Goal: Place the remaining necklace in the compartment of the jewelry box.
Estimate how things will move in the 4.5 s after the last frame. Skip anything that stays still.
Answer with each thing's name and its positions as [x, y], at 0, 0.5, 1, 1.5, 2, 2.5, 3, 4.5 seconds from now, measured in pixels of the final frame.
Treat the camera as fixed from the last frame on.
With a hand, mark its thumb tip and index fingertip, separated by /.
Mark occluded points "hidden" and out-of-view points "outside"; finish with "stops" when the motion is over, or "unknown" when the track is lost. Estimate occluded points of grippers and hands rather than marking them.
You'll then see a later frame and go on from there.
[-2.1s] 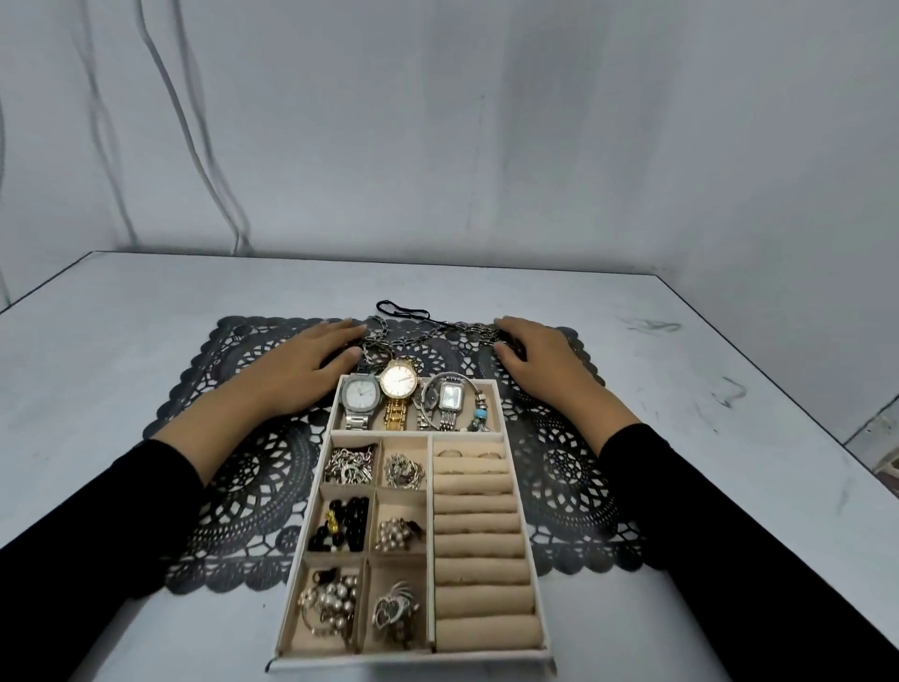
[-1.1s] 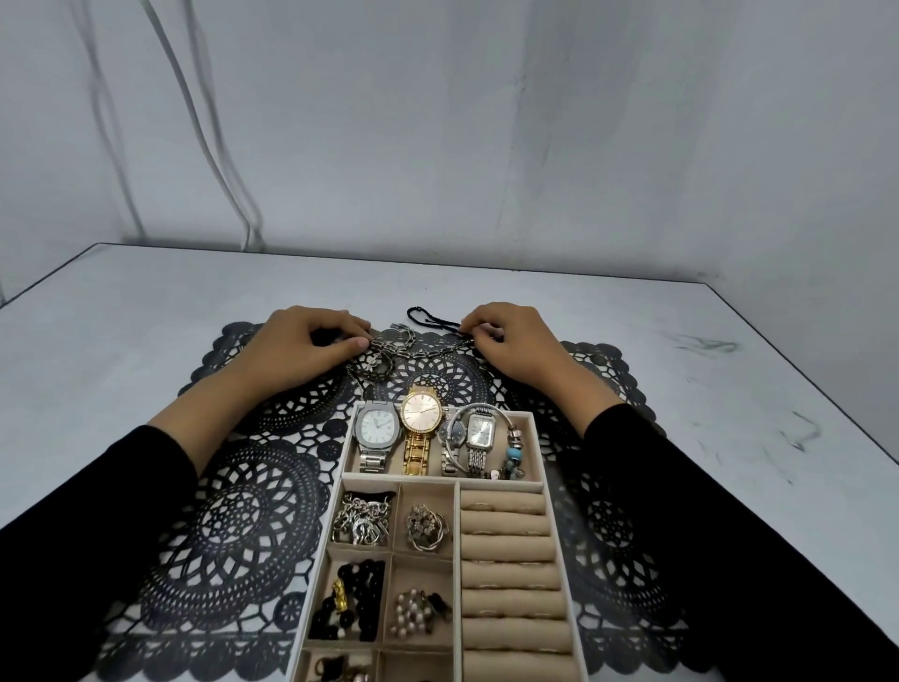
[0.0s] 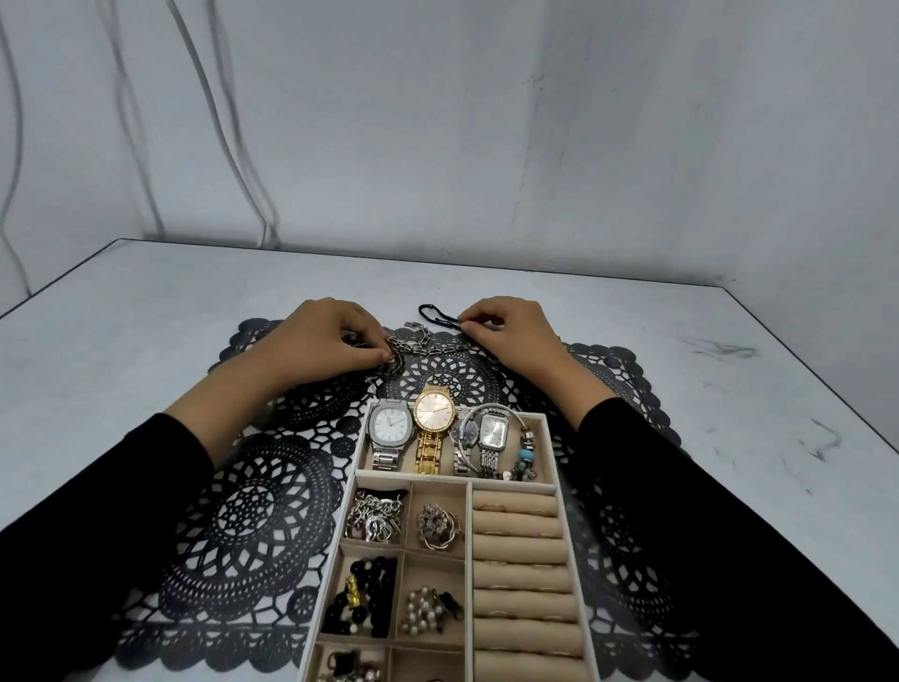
black cord bracelet: [441, 316] [442, 317] [445, 321] [453, 319] [465, 290] [477, 292] [514, 383] [476, 491]
thin chain necklace: [391, 357] [383, 327] [371, 295] [378, 300] [359, 307] [320, 312] [301, 362] [321, 392]
left hand: [393, 354]/[393, 352] [378, 317]/[381, 321] [366, 284]/[375, 286] [372, 298]/[377, 290] [364, 291]/[364, 276] [331, 272]/[331, 248] [308, 319]/[301, 289] [322, 353]/[327, 321]
right hand: [466, 321]/[459, 321] [464, 323]/[458, 323] [473, 322]/[467, 326] [479, 309]/[473, 313] [497, 286]/[488, 286] [517, 286]/[509, 283] [551, 356]/[544, 353] [509, 443]/[501, 437]

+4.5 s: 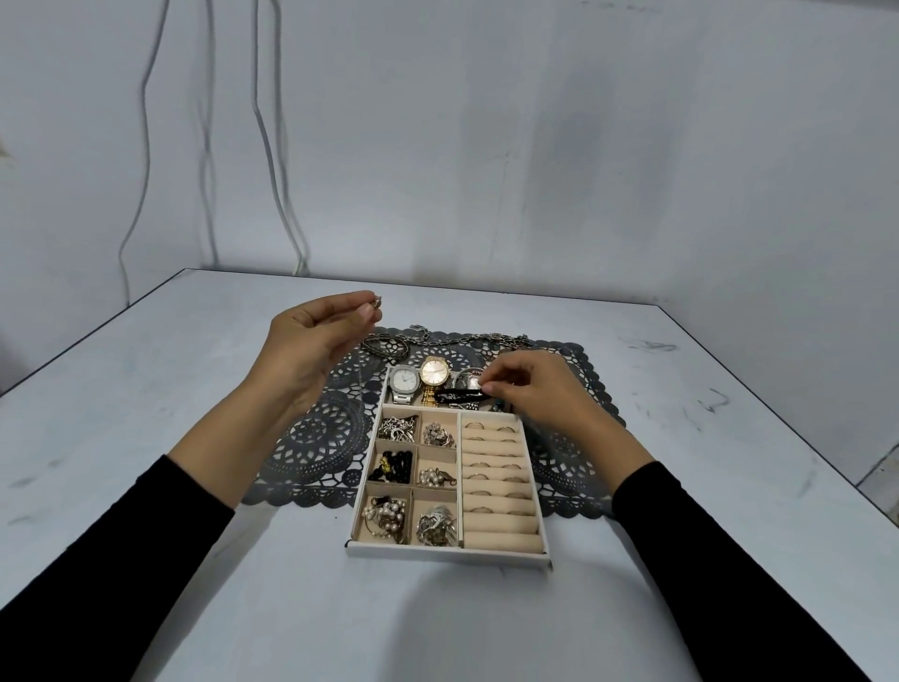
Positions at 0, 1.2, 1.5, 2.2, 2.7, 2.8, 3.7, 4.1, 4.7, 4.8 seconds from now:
thin chain necklace: [367, 340] [378, 339] [409, 331] [444, 361] [453, 356] [456, 359] [451, 425] [447, 436] [437, 435] [437, 435]
left hand: [369, 316]/[371, 297] [383, 308]/[389, 287] [410, 312]/[419, 290] [446, 355]/[452, 333] [454, 350]/[463, 328] [456, 352]/[464, 331] [452, 420]/[463, 411] [452, 435]/[463, 421] [450, 418]/[457, 402] [434, 387]/[441, 373]
right hand: [485, 387]/[480, 383] [542, 382]/[546, 362] [552, 400]/[554, 384] [550, 401]/[554, 385] [549, 403]/[551, 389] [549, 403]/[551, 389] [550, 403]/[553, 389] [549, 404]/[552, 390] [550, 400]/[555, 383] [553, 396]/[558, 377]

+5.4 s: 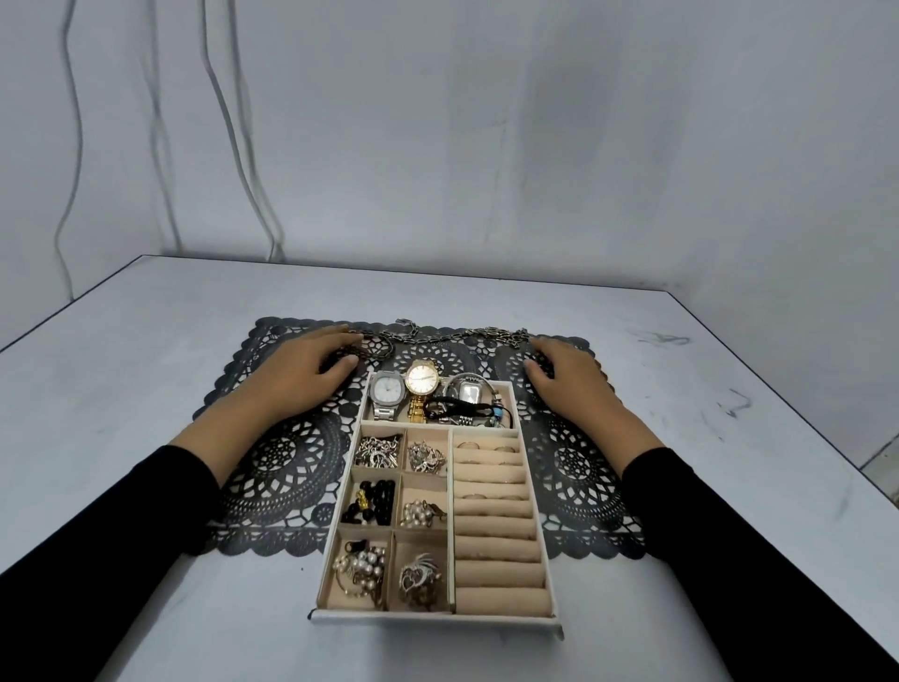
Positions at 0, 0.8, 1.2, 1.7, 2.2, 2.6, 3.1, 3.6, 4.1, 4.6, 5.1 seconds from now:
brown beaded bracelet: [368, 346] [368, 346] [357, 335] [358, 335] [369, 340] [372, 340] [371, 340] [371, 341] [368, 337] [354, 323] [333, 326]
thin metal ring: hidden hidden hidden hidden hidden hidden hidden hidden [535, 334] [535, 324] [523, 319]
left hand: [355, 358]/[362, 334] [343, 339]/[344, 335] [337, 338]/[339, 338] [338, 342]/[342, 340] [352, 353]/[355, 345] [354, 356]/[355, 349] [354, 353]/[357, 349] [345, 341]/[351, 336] [344, 325]/[349, 321] [344, 310]/[347, 302] [334, 303]/[335, 294]
right hand: [528, 360]/[531, 337] [529, 339]/[517, 329] [527, 324]/[526, 327] [527, 339]/[524, 336] [525, 339]/[521, 339] [534, 340]/[527, 345] [535, 335]/[527, 333] [524, 342]/[527, 338] [532, 337]/[541, 333] [540, 330]/[543, 323] [528, 327]/[531, 316]

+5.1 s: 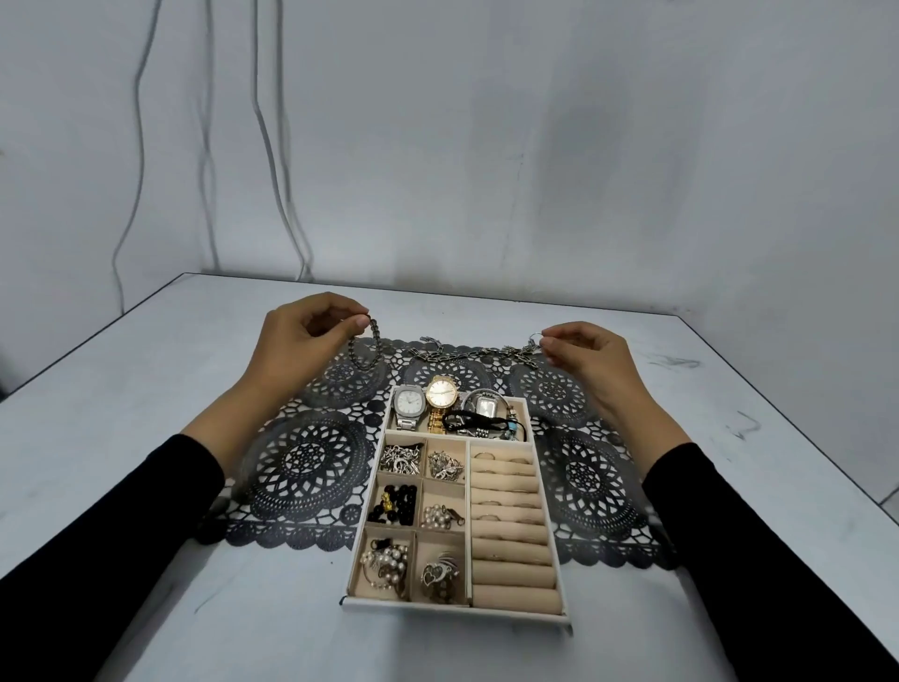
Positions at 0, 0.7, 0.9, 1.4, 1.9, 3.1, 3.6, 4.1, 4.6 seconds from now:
brown beaded bracelet: [364, 342] [369, 384] [375, 400] [402, 407] [411, 404] [409, 404] [408, 403] [414, 415] [443, 433]
thin metal ring: [537, 339] [526, 382] [528, 422] [528, 554] [537, 574] [533, 579] stops
left hand: [364, 321]/[365, 313] [367, 350]/[364, 336] [378, 361]/[374, 347] [399, 370]/[395, 352] [411, 367]/[406, 350] [409, 369]/[405, 351] [407, 369]/[403, 352] [414, 380]/[411, 360] [438, 408]/[437, 387]
right hand: [541, 346]/[544, 336] [540, 395]/[540, 378] [545, 438]/[541, 418] [546, 560]/[538, 545] [547, 579]/[539, 564] [543, 584]/[525, 578] [546, 584]/[527, 578] [578, 431]/[573, 420] [583, 447]/[582, 427]

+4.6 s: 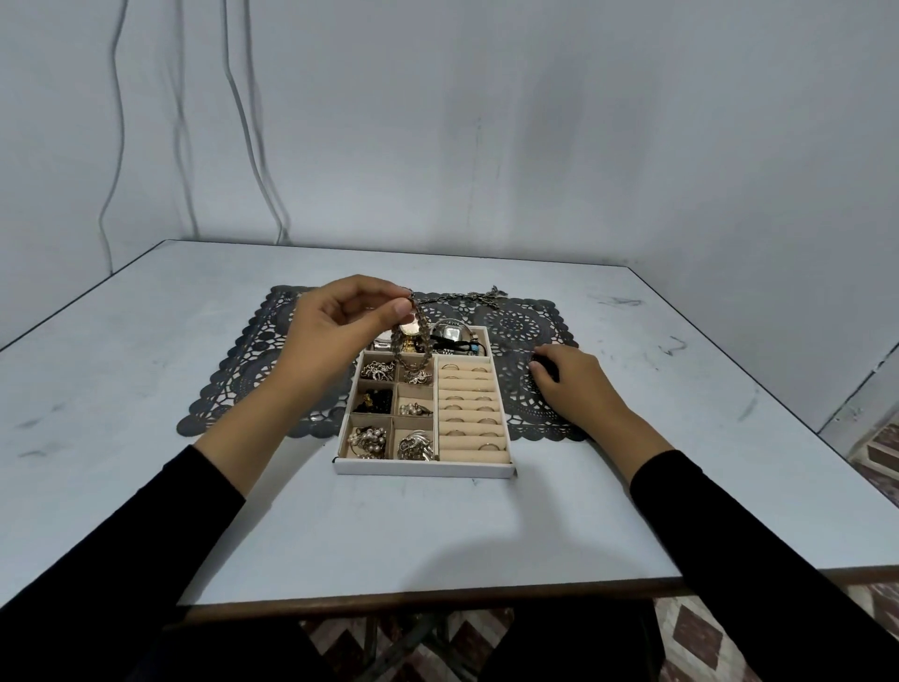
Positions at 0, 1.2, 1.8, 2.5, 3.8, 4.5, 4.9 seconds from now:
brown beaded bracelet: [410, 332] [416, 378] [419, 375] [423, 400] [418, 408] stops
left hand: [405, 310]/[403, 295] [418, 360]/[421, 347] [426, 353]/[431, 344] [411, 397]/[423, 386] [437, 404]/[444, 394] [429, 409]/[439, 394] [420, 411]/[432, 391]

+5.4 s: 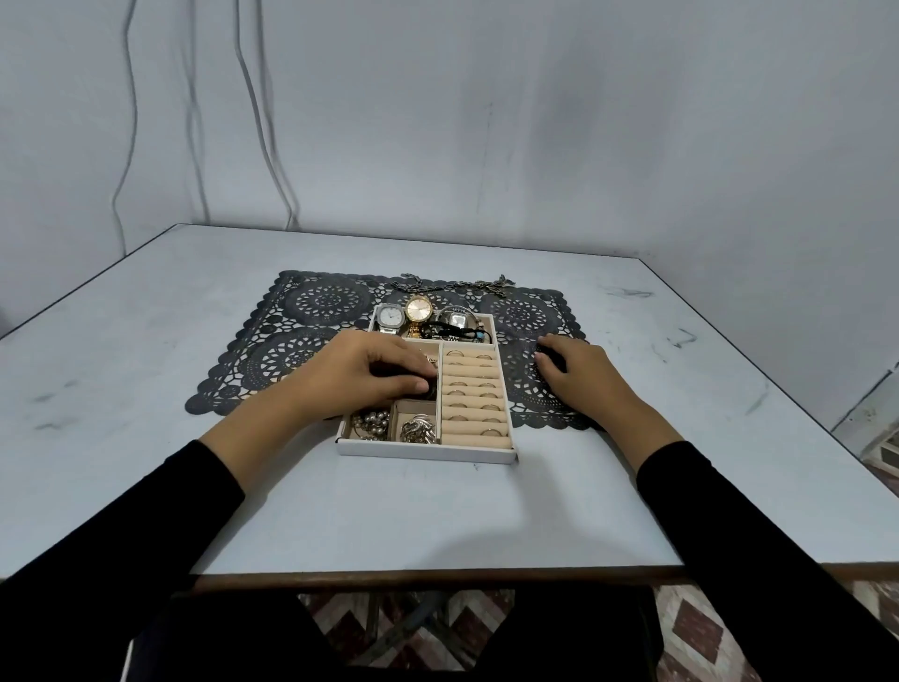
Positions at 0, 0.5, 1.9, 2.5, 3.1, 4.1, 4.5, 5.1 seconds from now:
left hand: [422, 387]/[436, 369] [378, 298]/[385, 289] [403, 276]/[407, 273] [398, 272]/[401, 273] [392, 234]/[396, 238] [393, 218]/[399, 219] [398, 228]/[404, 228] [402, 231]/[406, 230]
right hand: [540, 354]/[540, 338] [526, 324]/[531, 309] [508, 281]/[499, 277] [512, 274]/[509, 272] [512, 255]/[503, 252] [492, 293]/[490, 291] [480, 278]/[482, 277] [485, 281]/[481, 282]

